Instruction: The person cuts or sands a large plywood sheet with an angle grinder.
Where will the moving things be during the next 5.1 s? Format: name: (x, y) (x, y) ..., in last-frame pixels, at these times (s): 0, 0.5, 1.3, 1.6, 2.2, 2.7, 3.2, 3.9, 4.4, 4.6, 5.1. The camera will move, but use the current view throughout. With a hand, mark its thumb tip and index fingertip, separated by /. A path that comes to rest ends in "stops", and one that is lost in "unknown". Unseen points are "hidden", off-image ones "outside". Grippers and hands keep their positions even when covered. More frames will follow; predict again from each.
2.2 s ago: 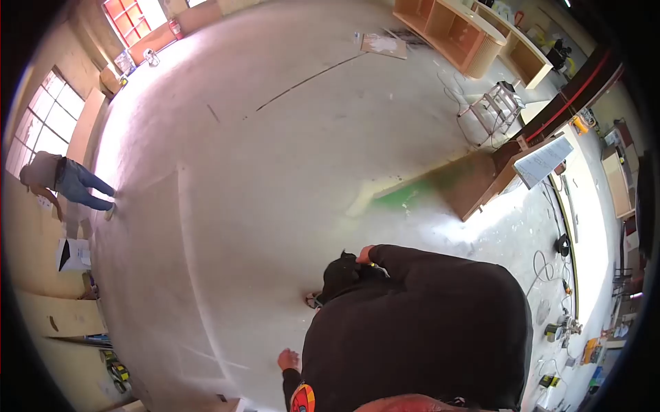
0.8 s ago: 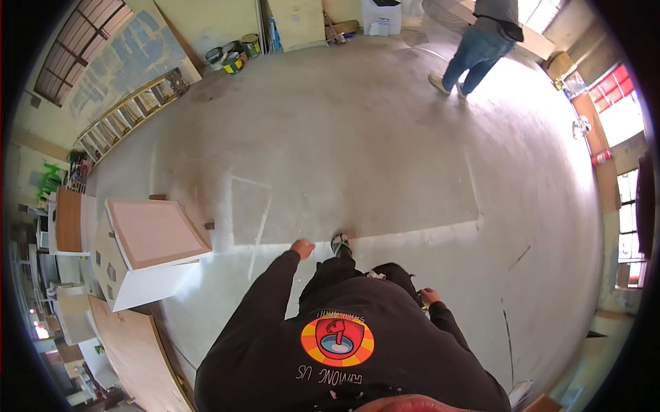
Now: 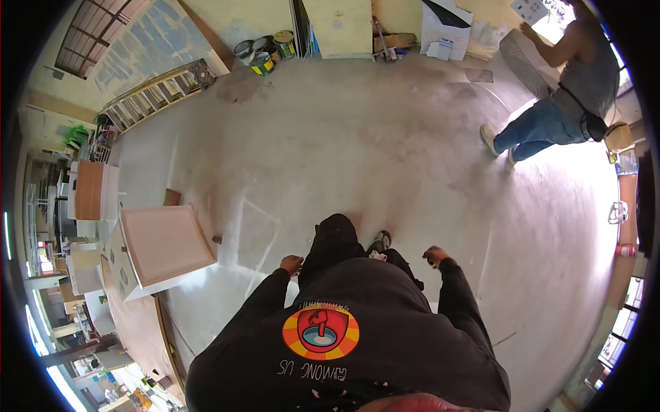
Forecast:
black and yellow tape measure: (431, 260) (418, 176) (403, 43) (406, 31) (410, 9) (425, 8) (421, 12) (474, 55) (509, 102) (522, 117) (553, 181)
left hand: (302, 257)/(303, 263) (330, 165)/(326, 169) (407, 40)/(408, 49) (409, 29)/(408, 31) (406, 13)/(411, 13) (422, 9)/(425, 10) (420, 17)/(424, 23) (491, 61)/(481, 60) (513, 114)/(505, 110) (527, 128)/(522, 129) (550, 179)/(549, 178)
right hand: (422, 255)/(426, 255) (410, 173)/(420, 173) (402, 42)/(406, 37) (415, 34)/(416, 32) (427, 10)/(427, 12) (429, 7)/(431, 8) (430, 14)/(428, 14) (506, 77)/(508, 79) (525, 119)/(521, 121) (535, 133)/(532, 134) (556, 180)/(555, 180)

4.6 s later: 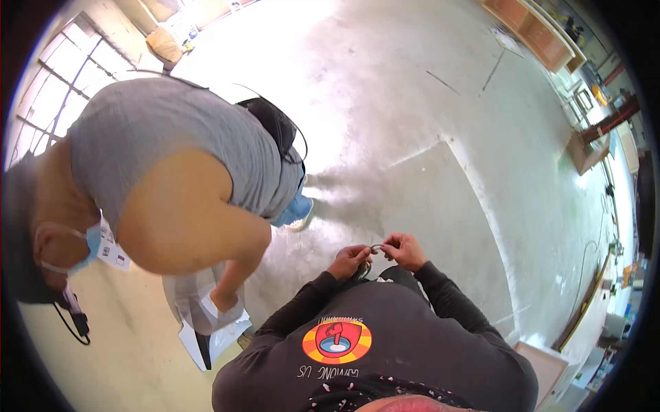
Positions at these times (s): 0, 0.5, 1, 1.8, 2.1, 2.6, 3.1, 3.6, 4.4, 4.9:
black and yellow tape measure: (364, 267) (398, 176) (393, 127) (302, 53) (287, 42) (251, 38) (208, 54) (180, 62) (151, 93) (130, 115)
left hand: (368, 250)/(374, 255) (392, 177)/(390, 179) (384, 123)/(377, 127) (306, 56)/(311, 60) (282, 43)/(284, 47) (250, 39)/(247, 39) (203, 52)/(202, 53) (179, 66)/(183, 65) (152, 91)/(153, 92) (131, 114)/(132, 114)
right hand: (384, 246)/(384, 248) (404, 177)/(404, 178) (402, 113)/(404, 115) (309, 49)/(308, 46) (282, 40)/(283, 39) (247, 38)/(248, 38) (204, 57)/(205, 58) (179, 59)/(181, 60) (152, 90)/(153, 89) (130, 110)/(132, 109)

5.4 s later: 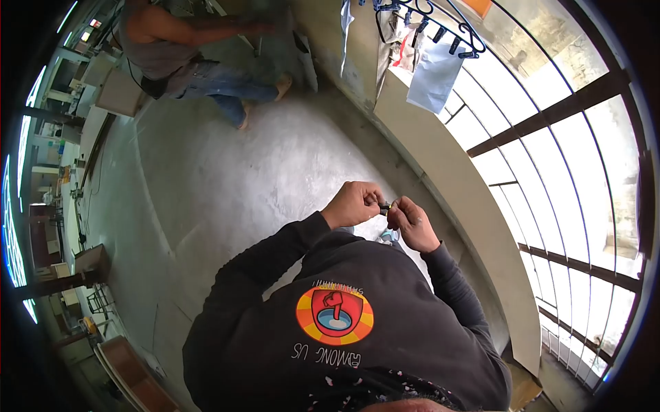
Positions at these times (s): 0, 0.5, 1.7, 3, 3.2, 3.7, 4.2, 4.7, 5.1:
black and yellow tape measure: (385, 208) (389, 212) (359, 226) (362, 243) (363, 237) (380, 244) (390, 248) (381, 228) (376, 205)
left hand: (377, 204)/(376, 206) (388, 205)/(389, 202) (369, 211)/(375, 213) (361, 216)/(360, 213) (362, 212)/(361, 210) (371, 215)/(372, 207) (370, 221)/(371, 217) (369, 217)/(373, 220) (370, 212)/(375, 214)
right hand: (393, 207)/(394, 215) (400, 204)/(402, 215) (369, 218)/(370, 217) (371, 207)/(373, 206) (373, 200)/(375, 203) (382, 201)/(377, 208) (383, 218)/(380, 219) (388, 219)/(390, 216) (383, 218)/(381, 209)

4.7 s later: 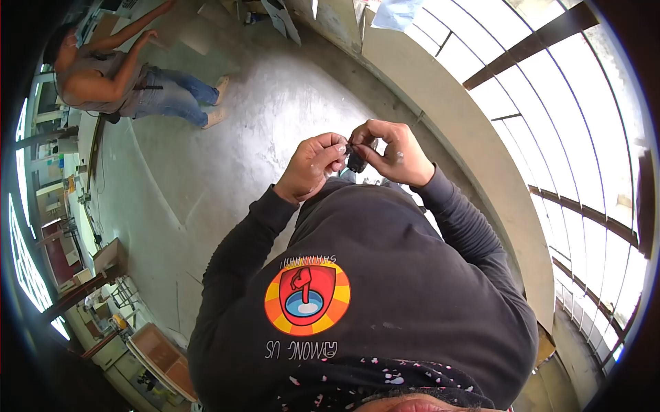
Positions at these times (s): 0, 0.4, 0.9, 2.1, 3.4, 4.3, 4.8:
black and yellow tape measure: (357, 160) (351, 137) (345, 131) (358, 171) (381, 169) (378, 176) (375, 177)
left hand: (342, 150)/(347, 152) (346, 145)/(352, 147) (347, 143)/(355, 145) (353, 171)/(352, 175) (370, 188)/(366, 194) (376, 175)/(374, 167) (378, 174)/(373, 172)
right hand: (363, 149)/(364, 145) (359, 149)/(356, 140) (359, 142)/(362, 143) (367, 155)/(367, 160) (380, 175)/(384, 184) (381, 159)/(388, 160) (382, 165)/(385, 165)

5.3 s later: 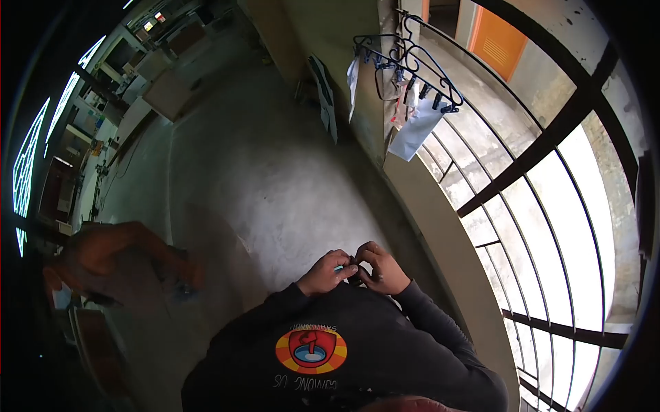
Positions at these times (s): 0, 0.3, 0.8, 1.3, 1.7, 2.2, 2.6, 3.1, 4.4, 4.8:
black and yellow tape measure: (354, 275) (360, 250) (324, 222) (310, 135) (358, 84) (375, 69) (374, 68) (369, 76) (388, 81) (388, 81)
left hand: (355, 268)/(352, 270) (351, 247)/(354, 251) (327, 211)/(325, 217) (322, 118)/(322, 121) (369, 59)/(365, 62) (396, 46)/(396, 47) (394, 44)/(392, 47) (383, 52)/(383, 54) (368, 62)/(370, 62) (326, 120)/(328, 122)
right hand: (359, 268)/(361, 261) (360, 254)/(364, 245) (328, 215)/(329, 209) (320, 133)/(325, 131) (348, 80)/(362, 78) (382, 57)/(375, 58) (386, 58)/(374, 59) (382, 68)/(367, 70) (380, 100)/(365, 100) (358, 247)/(353, 252)

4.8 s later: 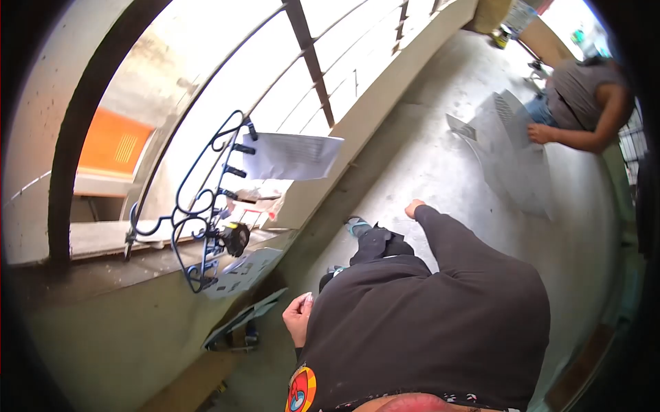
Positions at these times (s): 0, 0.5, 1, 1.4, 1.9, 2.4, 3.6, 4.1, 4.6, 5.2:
left hand: (309, 298)/(309, 295) (339, 306)/(338, 301) (403, 330)/(406, 325) (460, 324)/(462, 317) (495, 322)/(497, 320) (402, 220)/(398, 221) (531, 244)/(527, 242) (577, 223)/(573, 222) (586, 250)/(584, 251) (577, 300)/(576, 299)
right hand: (405, 209)/(410, 212) (390, 279)/(393, 274) (445, 302)/(445, 302) (465, 324)/(462, 325) (451, 328)/(456, 325) (491, 311)/(491, 311) (560, 304)/(557, 305) (567, 302)/(562, 299) unknown

